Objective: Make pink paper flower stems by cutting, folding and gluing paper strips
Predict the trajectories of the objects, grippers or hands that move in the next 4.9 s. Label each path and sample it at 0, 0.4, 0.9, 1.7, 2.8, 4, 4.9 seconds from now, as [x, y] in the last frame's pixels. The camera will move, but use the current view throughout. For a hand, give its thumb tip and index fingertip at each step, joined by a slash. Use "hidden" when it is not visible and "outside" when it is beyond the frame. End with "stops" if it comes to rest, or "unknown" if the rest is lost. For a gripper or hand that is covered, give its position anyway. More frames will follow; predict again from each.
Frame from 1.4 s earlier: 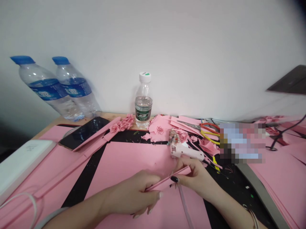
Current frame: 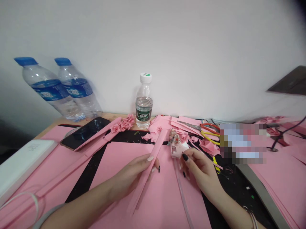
folded pink paper strip: [148, 170] [153, 161] [157, 158] [163, 155] [157, 152] [154, 151] [146, 148]
white hot glue gun: [179, 148] [179, 148] [179, 148] [179, 148] [179, 148] [182, 149] [189, 151]
left hand: [156, 156]/[157, 169] [156, 160]/[160, 162] [152, 161]/[152, 156] [149, 156]/[154, 154] [145, 152]/[150, 154] [146, 155]/[150, 148] [141, 149]/[141, 148]
right hand: [184, 154]/[184, 162] [171, 183]/[170, 179] [180, 161]/[174, 159] [183, 156]/[185, 147] [192, 147]/[197, 147] [187, 155]/[182, 143] [183, 159]/[184, 160]

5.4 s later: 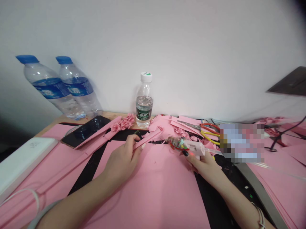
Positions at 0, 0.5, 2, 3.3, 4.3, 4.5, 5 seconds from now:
folded pink paper strip: [141, 142] [147, 152] [136, 138] [148, 146] [149, 146] [149, 146] [147, 141]
white hot glue gun: [187, 147] [184, 154] [194, 143] [188, 146] [190, 145] [190, 146] [195, 142]
left hand: [138, 145]/[138, 142] [146, 156]/[143, 164] [139, 140]/[134, 123] [140, 149]/[143, 148] [141, 148]/[146, 144] [142, 148]/[147, 144] [141, 144]/[146, 138]
right hand: [183, 153]/[183, 154] [179, 159]/[177, 161] [189, 148]/[188, 155] [185, 148]/[187, 161] [189, 145]/[190, 161] [188, 145]/[190, 162] [194, 145]/[189, 153]

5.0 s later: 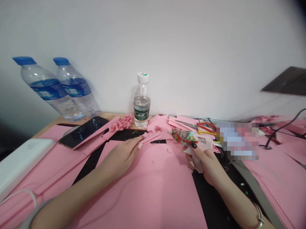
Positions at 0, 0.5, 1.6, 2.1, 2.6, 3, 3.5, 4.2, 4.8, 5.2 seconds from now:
folded pink paper strip: [145, 141] [147, 144] [148, 146] [148, 146] [147, 145] [143, 147] [136, 152] [142, 163] stops
white hot glue gun: [191, 141] [182, 149] [174, 157] [176, 155] [187, 154] [195, 144] [197, 144] [184, 148] stops
left hand: [139, 144]/[143, 138] [139, 148]/[144, 145] [139, 151]/[145, 146] [140, 150]/[145, 145] [141, 148]/[146, 145] [140, 150]/[140, 148] [142, 140]/[139, 152] [148, 150]/[148, 163] stops
right hand: [190, 143]/[186, 152] [179, 155]/[185, 165] [175, 163]/[176, 165] [176, 162]/[177, 165] [181, 156]/[182, 162] [195, 150]/[193, 161] [197, 149]/[188, 156] [181, 154]/[183, 162] [180, 157]/[185, 166] [181, 156]/[185, 166]

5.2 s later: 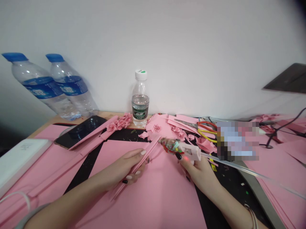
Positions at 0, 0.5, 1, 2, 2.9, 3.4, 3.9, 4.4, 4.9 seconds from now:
folded pink paper strip: [139, 164] [139, 164] [139, 164] [139, 164] [138, 164] [138, 165] [135, 163] [137, 171] [142, 178]
white hot glue gun: [182, 149] [183, 148] [181, 151] [180, 152] [181, 150] [184, 147] [191, 140] [179, 140] [177, 141]
left hand: [147, 150]/[148, 163] [147, 150]/[147, 164] [148, 150]/[146, 164] [148, 150]/[144, 165] [148, 150]/[146, 165] [147, 151]/[146, 165] [147, 151]/[140, 164] [150, 158]/[154, 172] [153, 170]/[155, 183]
right hand: [180, 156]/[185, 166] [179, 156]/[183, 165] [179, 157]/[182, 166] [178, 159]/[182, 168] [179, 157]/[183, 164] [181, 154]/[183, 162] [187, 146]/[191, 155] [187, 147]/[187, 133] [173, 166]/[169, 166]

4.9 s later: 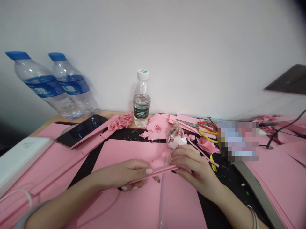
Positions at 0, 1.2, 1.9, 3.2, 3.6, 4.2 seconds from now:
folded pink paper strip: [143, 177] [146, 177] [154, 173] [137, 165] stops
white hot glue gun: [178, 140] [178, 140] [178, 140] [187, 136] [213, 130] [182, 150]
left hand: [154, 170]/[155, 183] [155, 171]/[158, 183] [155, 174]/[157, 183] [148, 149]/[148, 162] [148, 149]/[147, 161] [152, 151]/[149, 161]
right hand: [174, 166]/[170, 165] [174, 168]/[170, 171] [174, 167]/[169, 168] [189, 147]/[188, 135] [201, 141]/[199, 141] [180, 156]/[184, 165]

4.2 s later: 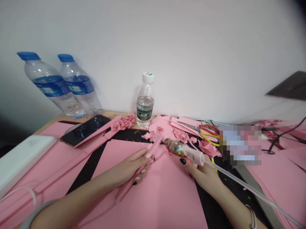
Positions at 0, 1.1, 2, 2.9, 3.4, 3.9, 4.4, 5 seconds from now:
white hot glue gun: [185, 152] [179, 157] [186, 148] [194, 144] [187, 150] [181, 156] [182, 154] [184, 153]
right hand: [182, 158]/[186, 167] [179, 165]/[186, 174] [183, 152]/[187, 164] [193, 149]/[187, 155] [183, 155]/[184, 163] [181, 163]/[184, 171] [181, 160]/[183, 169] [181, 159]/[183, 166]

